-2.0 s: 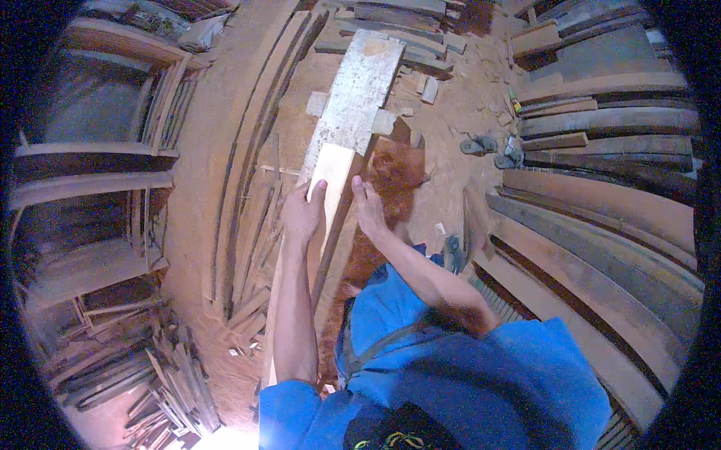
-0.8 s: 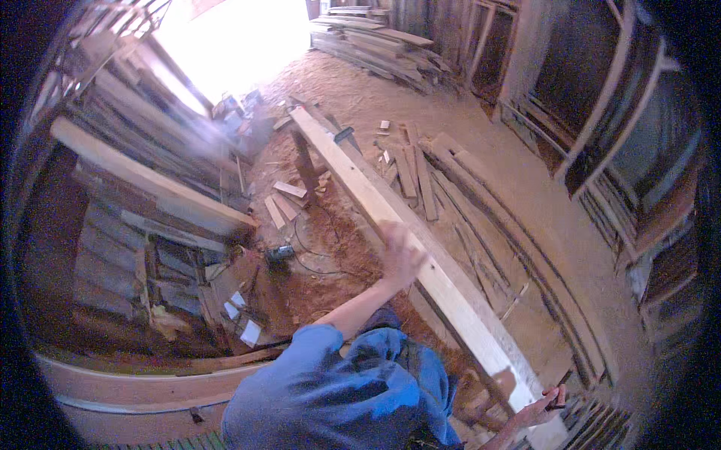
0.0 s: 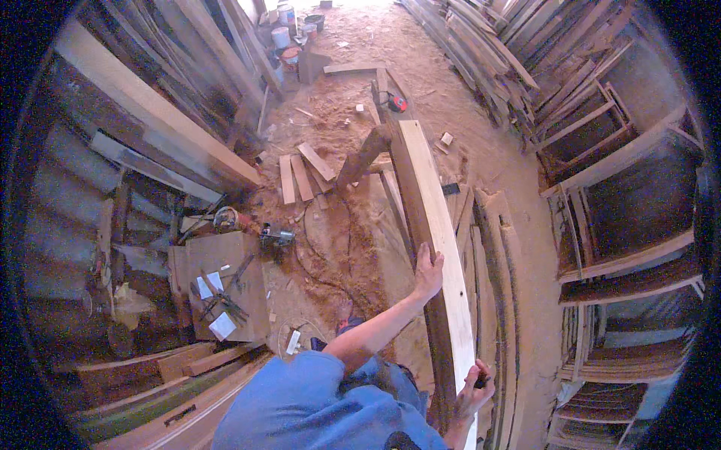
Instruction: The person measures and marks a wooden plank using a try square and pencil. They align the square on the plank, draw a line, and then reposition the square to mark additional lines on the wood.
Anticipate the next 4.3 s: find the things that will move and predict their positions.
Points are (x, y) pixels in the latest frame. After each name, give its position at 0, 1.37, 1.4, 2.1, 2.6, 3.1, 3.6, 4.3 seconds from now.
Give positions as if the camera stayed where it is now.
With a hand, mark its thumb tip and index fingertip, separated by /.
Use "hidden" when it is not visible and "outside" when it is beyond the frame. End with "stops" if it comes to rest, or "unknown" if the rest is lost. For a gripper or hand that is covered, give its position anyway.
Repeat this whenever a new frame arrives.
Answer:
long pale wooden plank: (447, 295) (429, 214) (428, 213) (427, 214) (424, 206) (429, 204) (428, 203) (426, 198)
dark pencil: (481, 377) (447, 211) (447, 211) (445, 208) (457, 180) (449, 181) hidden hidden
left hand: (441, 254)/(423, 242) (427, 198)/(417, 196) (427, 198)/(417, 196) (426, 195)/(418, 194) (415, 173)/(404, 174) (410, 172)/(403, 177) stops
right hand: (475, 370)/(476, 365) (426, 227)/(447, 212) (426, 226)/(447, 210) (427, 220)/(446, 208) (437, 179)/(447, 184) (433, 177)/(438, 192) (443, 156)/(426, 172) (440, 154)/(424, 166)

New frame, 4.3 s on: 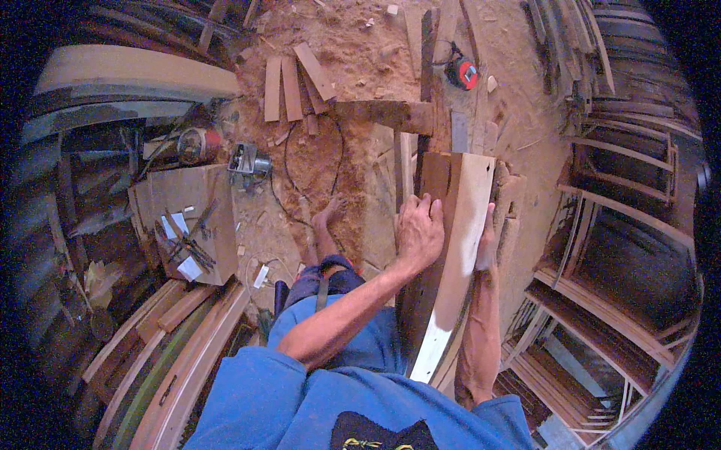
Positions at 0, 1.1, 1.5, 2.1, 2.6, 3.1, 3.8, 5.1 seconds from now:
long pale wooden plank: (443, 283) (442, 286) (442, 287) (443, 303) (440, 288) (443, 302) (406, 273) (406, 273)
try square with dark handle: hidden hidden hidden hidden hidden hidden (529, 329) (364, 448)
dark pencil: hidden hidden hidden (494, 237) (492, 235) (501, 289) (504, 360) hidden
left hand: (437, 203)/(427, 199) (436, 200)/(423, 187) (443, 208)/(426, 194) (455, 231)/(440, 208) (426, 218)/(416, 204) (477, 229)/(446, 188) (443, 296)/(425, 273) outside/(371, 449)
right hand: (493, 205)/(461, 194) (492, 204)/(462, 198) (489, 206)/(461, 207) (476, 221)/(472, 235) (478, 232)/(482, 218) (471, 248)/(467, 229) (491, 340)/(503, 333) (349, 443)/(351, 437)

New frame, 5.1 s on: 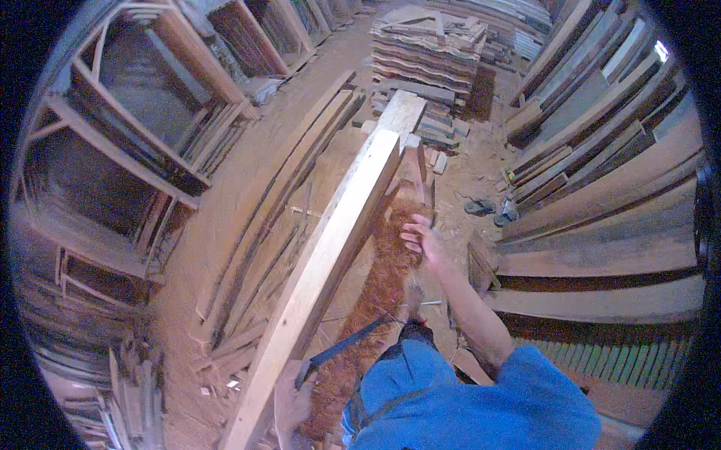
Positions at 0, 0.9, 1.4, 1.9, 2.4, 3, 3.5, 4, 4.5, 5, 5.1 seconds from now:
long pale wooden plank: (321, 264) (321, 264) (321, 264) (321, 264) (321, 264) (355, 209) (355, 215) stops
try square with dark handle: (336, 350) (379, 181) (389, 161) (366, 203) (387, 194) (413, 192) (411, 187) (408, 182) stops
dark pencil: hidden hidden (456, 237) (379, 197) (404, 206) hidden hidden hidden hidden hidden hidden
left hand: (317, 377)/(315, 368) (369, 180)/(358, 184) (381, 161)/(372, 164) (366, 204)/(356, 207) (382, 199)/(377, 199) (376, 190)/(351, 168) stops
right hand: (417, 221)/(413, 216) (400, 165)/(391, 162) (460, 225)/(445, 237) (380, 197)/(381, 179) (392, 197)/(393, 200) (392, 203)/(398, 201) (380, 192)/(384, 191) (377, 186)/(382, 182) (379, 180)/(385, 175) stops

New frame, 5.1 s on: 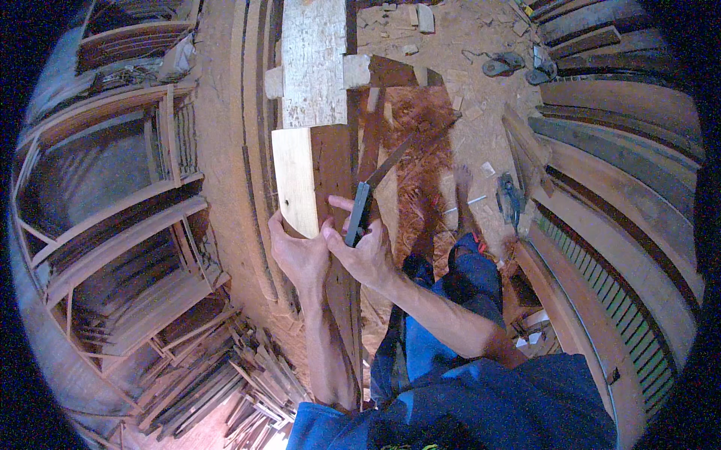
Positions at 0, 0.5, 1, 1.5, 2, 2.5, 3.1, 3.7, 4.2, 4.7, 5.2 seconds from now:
try square with dark handle: (376, 177) (395, 177) (349, 192) (316, 184) (323, 159) (319, 151) stops
dark pencil: hidden hidden hidden (347, 159) (425, 165) (443, 164) (436, 151) (416, 134) (404, 129) (402, 122) (388, 115)
left hand: (328, 219)/(287, 209) (320, 218)/(278, 204) (329, 233)/(326, 223) (300, 208)/(292, 203) (303, 191)/(291, 182) (298, 183)/(286, 173) (301, 180)/(289, 174) (305, 174)/(293, 183) (302, 180)/(285, 165) (303, 180)/(287, 169) (305, 178)/(289, 170)
right hand: (323, 229)/(332, 197) (344, 231)/(360, 217) (321, 273)/(331, 226) (337, 159)/(339, 139) (413, 158)/(405, 164) (460, 147)/(439, 159) (452, 139)/(435, 148) (431, 119)/(411, 130) (423, 112)/(402, 124) (421, 106)/(400, 119) (406, 99)/(388, 110)

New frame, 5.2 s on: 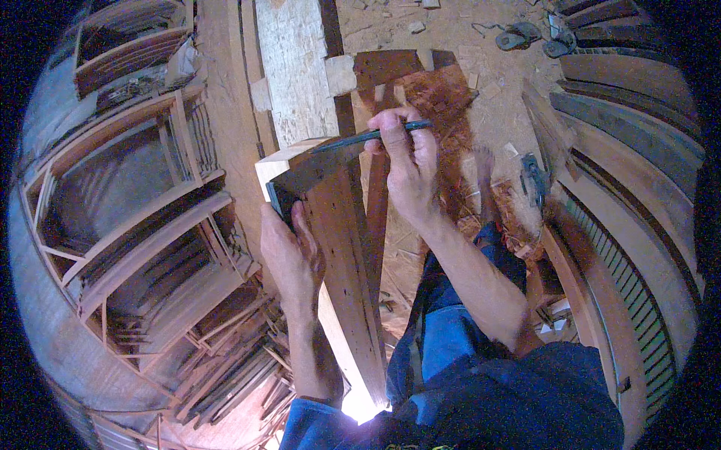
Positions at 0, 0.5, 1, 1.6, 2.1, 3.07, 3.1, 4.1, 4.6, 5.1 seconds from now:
try square with dark handle: (305, 173) (306, 174) (306, 171) (306, 172) (312, 190) (311, 185) (311, 186) (309, 184) (309, 183) (304, 188)
dark pencil: (371, 135) (347, 140) (356, 127) (392, 125) (423, 142) (420, 153) (420, 154) (344, 154) (386, 132) (330, 161)
left hand: (297, 204)/(282, 195) (296, 205)/(282, 198) (295, 202)/(287, 207) (294, 204)/(283, 199) (299, 223)/(288, 216) (298, 217)/(287, 213) (298, 218)/(287, 213) (298, 214)/(292, 219) stops
right hand: (389, 114)/(372, 127) (367, 118)/(359, 129) (369, 115)/(361, 123) (408, 109)/(402, 121) (443, 125)/(432, 138) (438, 136)/(428, 147) (438, 136)/(428, 147) (364, 125)/(350, 142) (392, 113)/(391, 123) (346, 136)/(339, 151)

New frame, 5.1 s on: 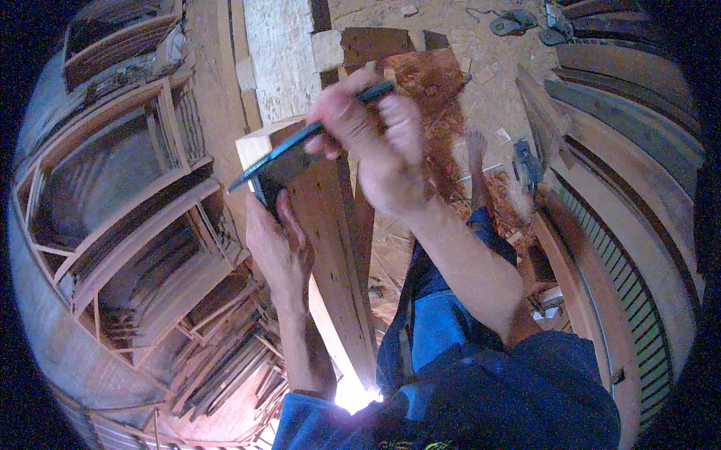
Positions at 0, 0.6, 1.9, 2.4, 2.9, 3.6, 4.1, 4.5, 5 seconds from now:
try square with dark handle: (287, 166) (302, 191) (301, 194) stops
dark pencil: (311, 130) (411, 134) (400, 141) (382, 145) (336, 161) (354, 161) (390, 167) (397, 166) (397, 168)
left hand: (279, 190)/(271, 196) (287, 226)/(282, 220) (290, 224)/(284, 230) (289, 226)/(284, 220) (291, 222)/(286, 229) (291, 223)/(283, 232) (290, 229)/(284, 234) (288, 234)/(282, 224) (291, 228)/(284, 231)
right hand: (328, 102)/(321, 121) (439, 108)/(425, 121) (432, 115)/(417, 128) (412, 116)/(395, 130) (354, 139)/(345, 149) (322, 159)/(334, 157) (410, 138)/(399, 151) (418, 141)/(406, 154) (416, 145)/(409, 155)

